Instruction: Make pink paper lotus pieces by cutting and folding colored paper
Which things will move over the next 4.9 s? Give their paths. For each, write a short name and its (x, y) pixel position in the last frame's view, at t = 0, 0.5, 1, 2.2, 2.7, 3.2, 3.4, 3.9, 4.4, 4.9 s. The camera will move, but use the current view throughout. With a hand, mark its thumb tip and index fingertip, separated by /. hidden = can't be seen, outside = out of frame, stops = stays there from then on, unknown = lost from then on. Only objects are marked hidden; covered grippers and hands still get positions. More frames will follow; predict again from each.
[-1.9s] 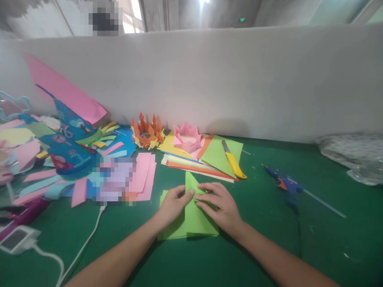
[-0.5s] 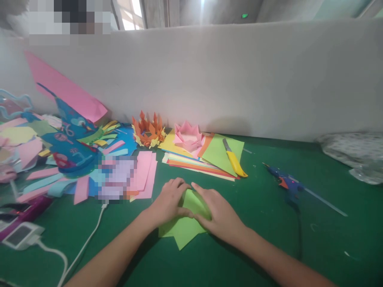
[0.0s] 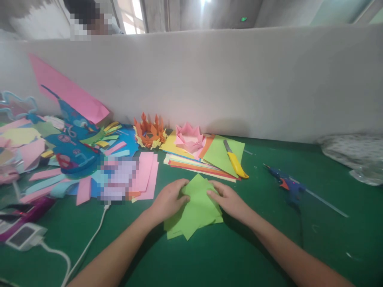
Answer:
stack of green paper sheets: (194, 208) (198, 166) stops
stack of pink paper strips: (147, 175) (147, 175) (147, 175) (150, 173) (150, 170) (155, 162) (173, 162) (184, 197) (187, 222) (183, 198)
single pink paper strip: hidden hidden hidden hidden hidden (148, 169) (148, 169) (148, 169) (151, 169) (170, 162)
left hand: (187, 196)/(190, 187) (188, 192)/(195, 191) (204, 245)/(208, 244) (205, 236)/(212, 237) (205, 234)/(211, 237) (200, 199)/(207, 203) (167, 167)/(186, 171) (185, 186)/(192, 181) (193, 199)/(205, 208) (168, 167)/(192, 178)
right hand: (208, 190)/(202, 180) (209, 161)/(210, 145) (148, 195)/(142, 171) (155, 184)/(158, 182) (150, 189)/(151, 181) (167, 161)/(156, 163) (182, 159)/(169, 159) (184, 164)/(170, 167) (154, 182)/(152, 171) (179, 164)/(173, 163)

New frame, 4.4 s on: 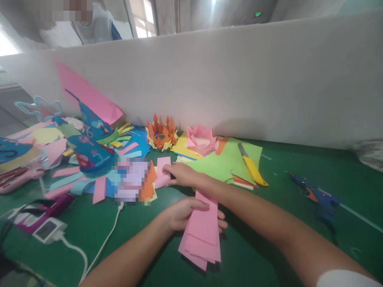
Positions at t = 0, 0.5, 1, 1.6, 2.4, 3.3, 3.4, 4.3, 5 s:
stack of green paper sheets: (212, 167) (212, 167) (205, 171) (201, 166) (207, 165) stops
stack of pink paper strips: (202, 231) (197, 205) (182, 187) (183, 189) (186, 185) (199, 178) (198, 178) (196, 180) (205, 196)
single pink paper strip: (163, 171) (185, 167) hidden hidden hidden hidden hidden hidden hidden
left hand: (208, 207)/(221, 217) (180, 171)/(207, 183) (180, 173)/(183, 166) (183, 175)/(185, 169) (191, 179)/(190, 168) (197, 184)/(196, 177) (197, 184)/(196, 179) (197, 182)/(195, 178) (195, 188)/(197, 188)
right hand: (166, 185)/(163, 174) (193, 169)/(187, 167) (210, 190)/(201, 176) (201, 179)/(198, 171) (201, 195)/(194, 184) (199, 189)/(197, 174) (199, 189)/(198, 171) (202, 185)/(202, 170) (212, 200)/(210, 195)

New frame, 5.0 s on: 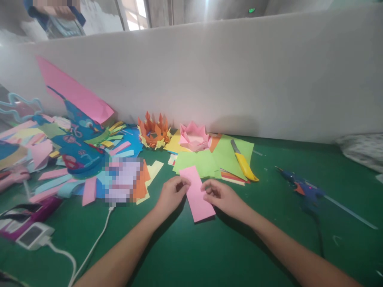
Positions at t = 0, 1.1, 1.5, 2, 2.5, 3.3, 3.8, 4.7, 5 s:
stack of pink paper strips: (197, 194) (198, 203) (196, 203) (197, 203) (196, 204) (195, 194) stops
left hand: (188, 186)/(190, 185) (190, 193)/(192, 199) (190, 195)/(194, 201) (194, 204)/(192, 203) (194, 204)/(192, 203) (190, 193)/(192, 202) (194, 201)/(191, 204) (195, 197)/(190, 201) (195, 198)/(189, 201)
right hand: (205, 196)/(203, 192) (212, 234)/(205, 212) (209, 225)/(204, 224) (213, 227)/(207, 222) (210, 221)/(212, 225) (206, 200)/(204, 204) (205, 203)/(203, 198) (203, 197)/(197, 184) (203, 197)/(197, 184)

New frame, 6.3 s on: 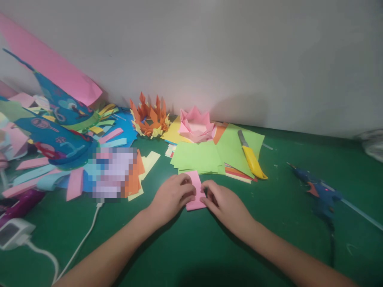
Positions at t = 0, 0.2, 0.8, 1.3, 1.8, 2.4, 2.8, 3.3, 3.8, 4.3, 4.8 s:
stack of pink paper strips: (196, 191) (196, 190) (195, 187) (196, 193) (196, 193) (199, 200) (199, 201) (199, 203) (199, 206) (202, 196) (216, 174)
left hand: (194, 193)/(194, 196) (194, 194)/(194, 196) (191, 193)/(195, 196) (196, 195)/(194, 194) (190, 187)/(193, 193) (193, 201)/(191, 174) (193, 203)/(193, 173) (192, 203)/(192, 175) (192, 200)/(186, 170) (195, 185)/(179, 167) (185, 182)/(178, 175)
right hand: (203, 196)/(201, 192) (203, 197)/(206, 202) (186, 205)/(190, 213) (212, 198)/(217, 204) (207, 223)/(200, 205) (208, 210)/(202, 198) (204, 207)/(201, 178) (206, 202)/(204, 175) (205, 203)/(203, 173) (210, 191)/(212, 171) (223, 174)/(225, 168)

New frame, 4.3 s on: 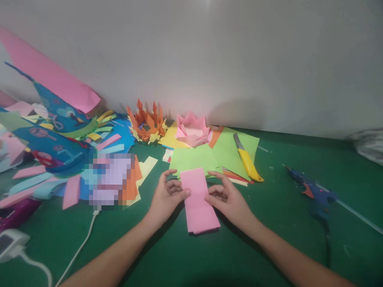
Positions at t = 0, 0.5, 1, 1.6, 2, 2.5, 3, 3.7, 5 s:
stack of pink paper strips: (198, 201) (212, 179) (209, 175) stops
single pink paper strip: hidden (189, 192) (188, 202) (184, 191) (184, 193) (185, 193) (186, 193) stops
left hand: (191, 189)/(176, 172) (182, 187)/(175, 180) (184, 196)/(183, 196) (190, 202)/(190, 195) (154, 172)/(147, 162) (171, 183)/(174, 179) (185, 198)/(190, 199) (184, 196)/(191, 198) (188, 202)/(190, 198)
right hand: (207, 195)/(209, 175) (219, 178)/(221, 171) (210, 227)/(196, 224) (198, 204)/(193, 203) (197, 205)/(193, 208) (197, 206)/(193, 207) (198, 209)/(192, 208) (194, 222)/(185, 213) (254, 168)/(251, 156)

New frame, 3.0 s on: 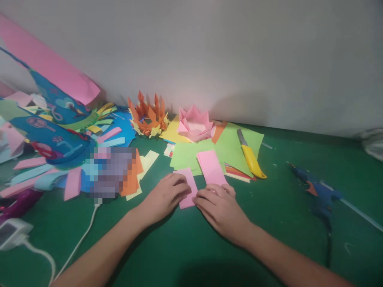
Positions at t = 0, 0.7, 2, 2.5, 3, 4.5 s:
single pink paper strip: (187, 188) (187, 188) (190, 189) (183, 190) (182, 191) (182, 194)
yellow utility knife: (250, 155) (250, 155) (253, 153) (225, 203) (222, 209) (217, 213)
left hand: (186, 193)/(191, 194) (185, 190)/(193, 193) (189, 197)/(191, 192) (183, 211)/(180, 192) (180, 197)/(182, 199) (179, 195)/(183, 200)
right hand: (199, 203)/(193, 202) (194, 216)/(186, 207) (257, 165)/(255, 152) (237, 212)/(228, 200) (235, 216)/(222, 204) (236, 218)/(212, 214)

